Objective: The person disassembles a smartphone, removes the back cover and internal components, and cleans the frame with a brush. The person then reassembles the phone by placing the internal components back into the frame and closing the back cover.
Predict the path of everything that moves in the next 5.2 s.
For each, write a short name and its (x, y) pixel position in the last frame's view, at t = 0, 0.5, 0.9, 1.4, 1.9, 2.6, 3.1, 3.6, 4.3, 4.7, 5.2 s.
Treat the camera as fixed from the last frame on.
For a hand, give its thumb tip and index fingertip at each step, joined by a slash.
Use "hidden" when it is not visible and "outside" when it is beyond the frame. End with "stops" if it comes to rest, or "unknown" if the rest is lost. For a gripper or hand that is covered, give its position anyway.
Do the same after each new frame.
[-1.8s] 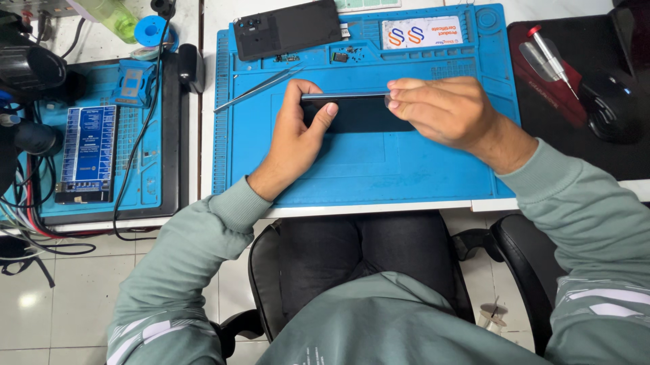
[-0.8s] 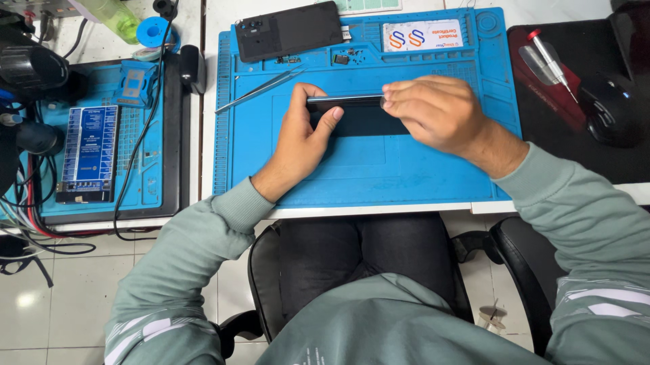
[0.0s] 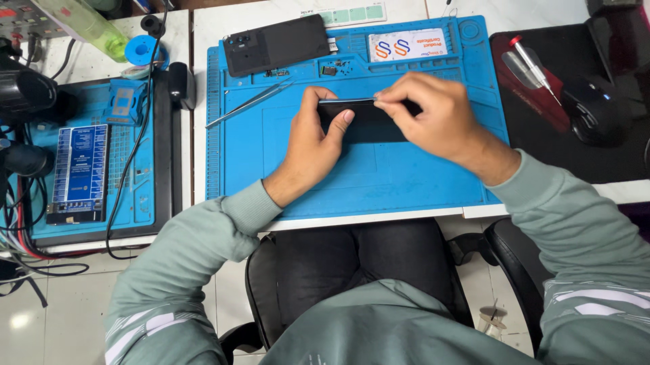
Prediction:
smartphone body: (374, 120) (379, 116) (382, 119) (380, 122) (385, 123) (358, 101) (368, 112) (375, 114) (382, 113) (388, 122) (397, 117)
blue-edged phone frame: (368, 100) (373, 98) (377, 104) (364, 106) (361, 105) (351, 71) (371, 91) (381, 95) (387, 89) (387, 97) (400, 104)
thin pry pick: (377, 98) (380, 95) (386, 97) (373, 106) (367, 101) (392, 97) (413, 91) (410, 95) (425, 88) (406, 105) (419, 104)
left hand: (352, 110)/(334, 100) (355, 116)/(338, 102) (359, 117)/(343, 104) (361, 119)/(347, 106) (364, 123)/(349, 103) (388, 110)/(334, 63) (395, 126)/(353, 71) (400, 127)/(364, 76) (405, 136)/(349, 73) (412, 145)/(376, 89) (404, 140)/(390, 89)
right hand: (383, 102)/(389, 99) (388, 95)/(397, 93) (394, 99)/(400, 92) (379, 111)/(385, 111) (372, 104)/(378, 99) (398, 94)/(413, 86) (424, 94)/(438, 88) (415, 95)/(430, 101) (429, 87)/(447, 82) (406, 102)/(420, 107) (425, 102)/(440, 100)

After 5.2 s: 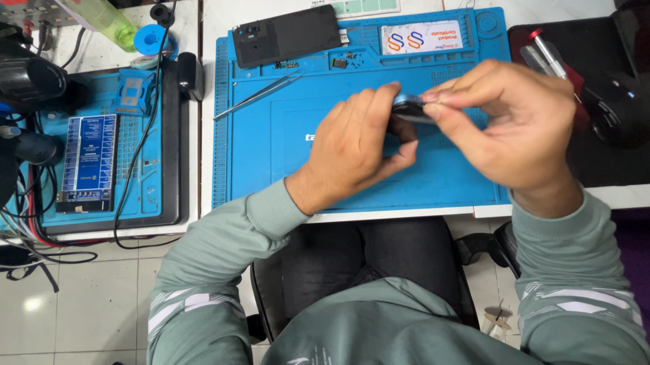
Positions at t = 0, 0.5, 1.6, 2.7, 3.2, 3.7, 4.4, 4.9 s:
smartphone body: (402, 114) (353, 113) (353, 117) (391, 109) (390, 106) (404, 101) (378, 103) (382, 107)
blue-edged phone frame: (406, 99) (353, 101) (352, 101) (391, 98) (391, 93) (400, 96) (370, 97) (370, 91)
thin pry pick: (427, 101) (422, 86) (408, 94) (414, 103) (432, 89) (414, 96) (385, 105) (388, 102)
left hand: (409, 137)/(396, 85) (370, 124)/(398, 70) (366, 132)/(382, 74) (358, 110)/(354, 92) (356, 104)/(352, 80) (366, 106)/(367, 88) stops
right hand: (433, 99)/(448, 98) (427, 88)/(441, 87) (412, 96)/(422, 91) (419, 104)/(429, 110) (439, 87)/(450, 81) (418, 101)/(426, 95) (388, 110)/(399, 110) (393, 100)/(401, 102)

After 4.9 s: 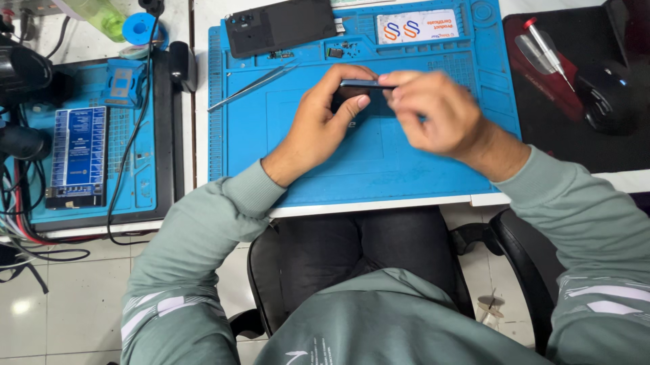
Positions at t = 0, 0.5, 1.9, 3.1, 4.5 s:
smartphone body: (382, 99) (384, 98) (383, 104) (371, 88) (377, 83)
blue-edged phone frame: (370, 84) (376, 84) (397, 89) (373, 64) (381, 61)
thin pry pick: (388, 93) (385, 80) (369, 84) (410, 73) (402, 72)
left hand: (368, 100)/(370, 82) (368, 99)/(368, 83) (372, 103)/(372, 75) (399, 93)/(353, 46) (403, 95)/(371, 46)
right hand: (393, 91)/(401, 93) (390, 80)/(397, 72) (373, 86)/(386, 80) (410, 74)/(428, 82) (405, 68)/(413, 69)

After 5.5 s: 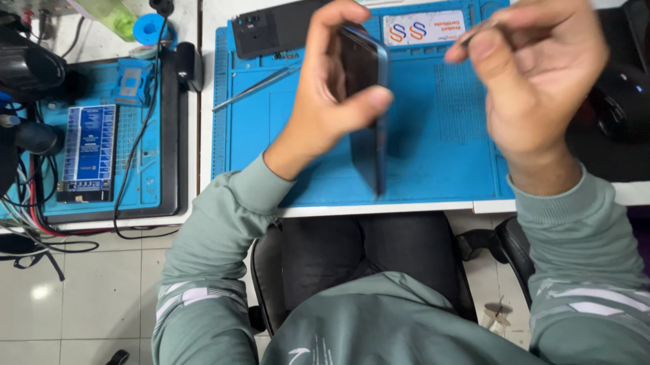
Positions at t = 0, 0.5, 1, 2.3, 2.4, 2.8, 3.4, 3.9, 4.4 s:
smartphone body: (366, 105) (367, 142) (352, 137) (362, 129) (363, 130) (363, 129) (361, 125) (368, 96) (383, 95)
blue-edged phone frame: (382, 112) (370, 142) (342, 138) (362, 129) (363, 130) (363, 129) (361, 125) (375, 83) (386, 76)
thin pry pick: (475, 33) (432, 74) (393, 99) (429, 88) (429, 89) (428, 89) (426, 89) (428, 87) (421, 80)
left hand: (382, 101)/(356, 22) (365, 83)/(390, 63) (327, 61)/(366, 70) (324, 46)/(396, 42) (326, 47)/(396, 45) (326, 45)/(395, 48) (325, 48)/(381, 53) (415, 117)/(343, 41) (424, 114)/(352, 34)
right hand: (474, 46)/(501, 28) (436, 78)/(454, 63) (398, 104)/(407, 90) (434, 93)/(449, 76) (433, 92)/(450, 77) (434, 93)/(449, 75) (434, 92)/(449, 78) (432, 85)/(444, 71) (421, 79)/(430, 70)

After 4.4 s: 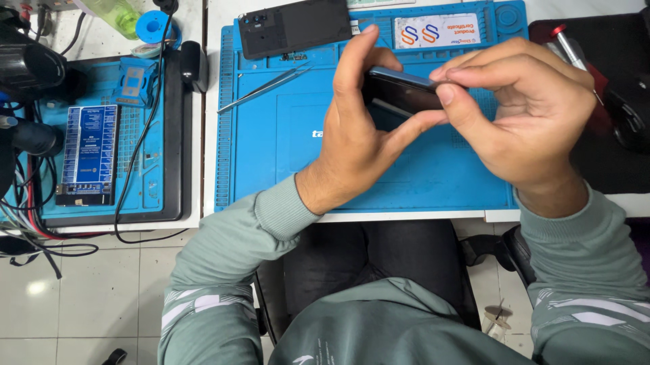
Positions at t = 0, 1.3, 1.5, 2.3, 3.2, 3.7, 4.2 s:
smartphone body: (400, 97) (382, 134) (390, 127) (371, 121) (354, 86) (353, 70) (344, 53)
blue-edged phone frame: (404, 77) (410, 104) (419, 98) (373, 103) (359, 85) (353, 70) (344, 53)
thin pry pick: (443, 82) (473, 102) (467, 89) (445, 95) hidden hidden hidden
left hand: (442, 118)/(369, 31) (393, 155)/(405, 93) (396, 152)/(415, 87) (382, 138)/(417, 83) (351, 62)/(390, 59) (326, 33)/(387, 32) (301, 29)/(364, 18)
right hand: (443, 81)/(454, 72) (471, 103)/(486, 97) (472, 95)/(487, 90) (448, 97)/(461, 103) unknown

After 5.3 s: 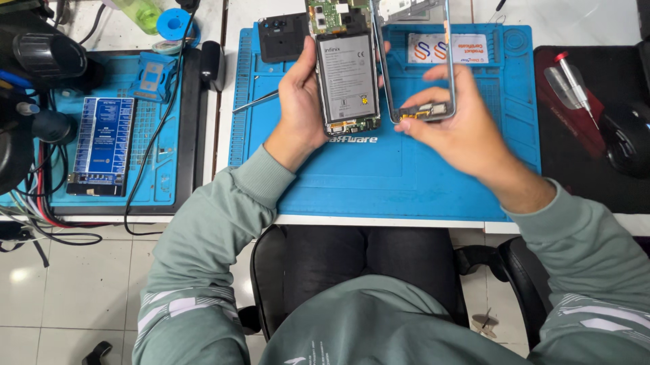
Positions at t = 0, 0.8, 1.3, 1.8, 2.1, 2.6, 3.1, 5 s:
smartphone body: (345, 63) (360, 74) (367, 93) (360, 92) (359, 124) (355, 154) (356, 199) (356, 199)
blue-edged phone frame: (414, 53) (418, 62) (421, 75) (440, 73) (439, 76) (430, 84) (422, 107) (389, 118)
left hand: (307, 35)/(366, 30) (359, 66)/(361, 41) (364, 81)/(363, 46) (358, 88)/(356, 56) (359, 111)/(346, 77) (357, 131)/(319, 116) (360, 130)/(331, 91) (344, 120)/(397, 86)
right hand: (410, 123)/(427, 80) (444, 99)/(440, 72) (444, 119)/(444, 97) (455, 116)/(459, 97) (456, 120)/(460, 100) (447, 135)/(449, 111) (440, 158)/(439, 130) unknown

